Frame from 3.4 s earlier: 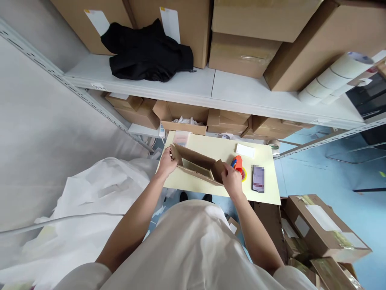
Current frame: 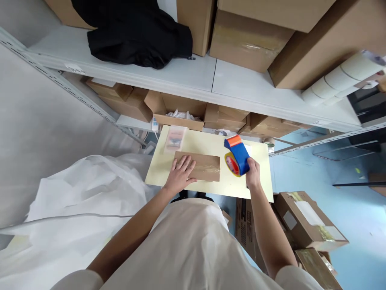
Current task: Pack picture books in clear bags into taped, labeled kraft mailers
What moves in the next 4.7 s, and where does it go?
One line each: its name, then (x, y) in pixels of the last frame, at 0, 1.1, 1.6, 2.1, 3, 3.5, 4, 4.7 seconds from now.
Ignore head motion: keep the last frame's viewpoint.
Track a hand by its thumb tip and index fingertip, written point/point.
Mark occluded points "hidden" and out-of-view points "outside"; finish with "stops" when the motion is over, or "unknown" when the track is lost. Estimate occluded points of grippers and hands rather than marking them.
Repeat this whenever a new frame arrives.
small brown cardboard box: (198, 167) (182, 179) (182, 179) (182, 179) (182, 179) (185, 176) (177, 180) (200, 170)
blue and orange tape dispenser: hidden (209, 165) (211, 165) (211, 165) (198, 166) (199, 166) (199, 166) (224, 164)
left hand: (197, 180)/(197, 163) (190, 157)/(189, 157) (186, 161)/(179, 158) (182, 155)/(181, 154) (175, 163)/(171, 156) (177, 168)/(175, 164) (178, 175)/(179, 160) (184, 182)/(188, 158)

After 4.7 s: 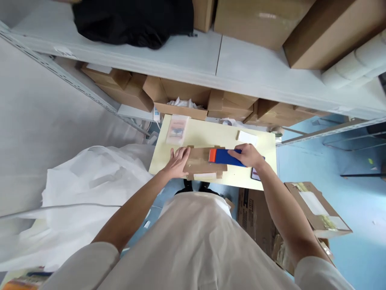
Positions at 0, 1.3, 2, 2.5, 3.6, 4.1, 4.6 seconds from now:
small brown cardboard box: (202, 164) (204, 150) (207, 154) (190, 162) (197, 158) (199, 161) (200, 160)
blue and orange tape dispenser: (227, 157) (237, 164) (243, 162) (241, 164) stops
left hand: (186, 175)/(191, 150) (214, 172)/(220, 158) (197, 157)/(195, 141) (177, 163)/(174, 150) (180, 164)/(181, 161) (181, 147)/(179, 140) (191, 169)/(185, 146)
right hand: (228, 154)/(239, 162) (238, 162)/(246, 167) (239, 167)/(239, 165) (204, 172)/(213, 157) (211, 176)/(223, 163) (232, 165)/(236, 157) (213, 173)/(227, 158)

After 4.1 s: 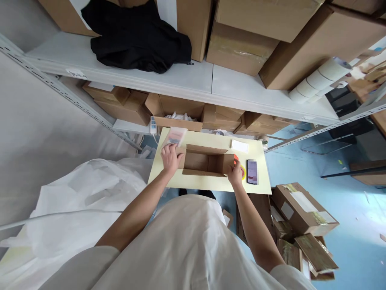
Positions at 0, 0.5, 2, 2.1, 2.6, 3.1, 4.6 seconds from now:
picture book in clear bag: (176, 138) (176, 138) (162, 137) (157, 131) (205, 153) (206, 158) hidden
left hand: (182, 154)/(179, 148) (193, 174)/(185, 153) (156, 145)/(154, 141) (151, 141)/(147, 135) (195, 151)/(199, 150) (199, 161)/(202, 153) (188, 160)/(182, 150)
right hand: (230, 167)/(232, 160) (214, 177)/(224, 162) (212, 172)/(225, 158) (211, 172)/(224, 158) (211, 172)/(223, 158) (212, 173)/(224, 157) (220, 160)/(213, 153)

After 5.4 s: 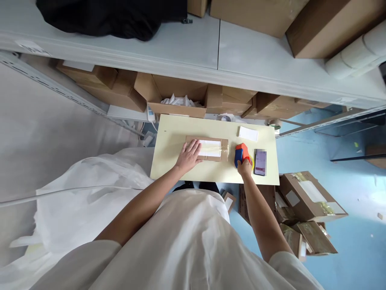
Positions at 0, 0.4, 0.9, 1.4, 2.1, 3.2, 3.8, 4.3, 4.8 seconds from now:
small brown cardboard box: (206, 149) (202, 160) (199, 162) (199, 162) hidden (209, 154) (208, 154) (214, 154) (207, 157)
blue and orange tape dispenser: (242, 155) (221, 151) (220, 153) (224, 156) (221, 159) (237, 157) (238, 162) (240, 159) (242, 160)
left hand: (201, 160)/(202, 145) (197, 169)/(200, 154) (199, 147)/(202, 146) (175, 148)/(176, 153) unknown
right hand: (239, 160)/(240, 160) (234, 144)/(238, 154) (225, 144)/(234, 153) (227, 150)/(235, 160) (223, 151)/(233, 162) (241, 151)/(246, 159) (239, 157)/(246, 161) (243, 162)/(244, 163) (233, 169)/(240, 155)

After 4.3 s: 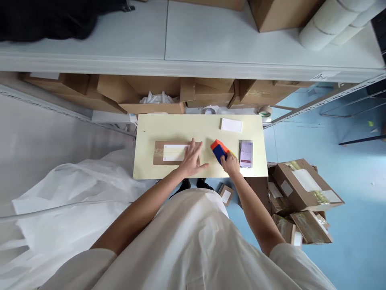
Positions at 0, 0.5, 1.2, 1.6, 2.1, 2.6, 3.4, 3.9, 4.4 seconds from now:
small brown cardboard box: (177, 153) (174, 156) (168, 160) (170, 151) (171, 149) (174, 148) (186, 149) (184, 151) (178, 155)
blue and orange tape dispenser: (222, 152) (223, 153) (224, 154) (224, 154) (224, 154) (222, 153) (217, 156) (203, 174) (196, 177)
left hand: (208, 168)/(203, 144) (153, 154)/(155, 148) (158, 149)/(158, 147) (159, 147)/(157, 144) (168, 147)/(165, 136) (191, 147)/(189, 136) (215, 144)/(211, 145) (195, 146)/(193, 144) (193, 153)/(192, 148)
right hand: (222, 156)/(224, 157) (211, 164)/(218, 149) (191, 152)/(193, 148) (189, 154)/(192, 146) (191, 155)/(195, 145) (216, 156)/(223, 156) (223, 157)/(222, 165) (210, 170)/(204, 173) (203, 172)/(196, 176)

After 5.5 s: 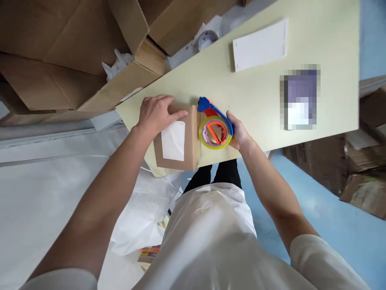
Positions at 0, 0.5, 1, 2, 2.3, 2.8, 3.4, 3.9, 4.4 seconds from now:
small brown cardboard box: (176, 137) (169, 134) (165, 147) (152, 146) (152, 149) (160, 149) (164, 147) (148, 154) (149, 152)
blue and orange tape dispenser: (215, 125) (213, 106) (233, 160) (220, 167) (217, 169) (214, 115) (228, 171) (212, 123) (231, 149)
left hand: (185, 116)/(181, 100) (196, 129)/(186, 96) (196, 129)/(184, 95) (187, 133)/(175, 103) (187, 133)/(174, 103) (179, 129)/(156, 100) (183, 126)/(169, 97) (176, 133)/(163, 107) (186, 129)/(173, 103)
right hand: (228, 111)/(213, 119) (218, 99)/(216, 91) (237, 169)/(233, 144) unknown

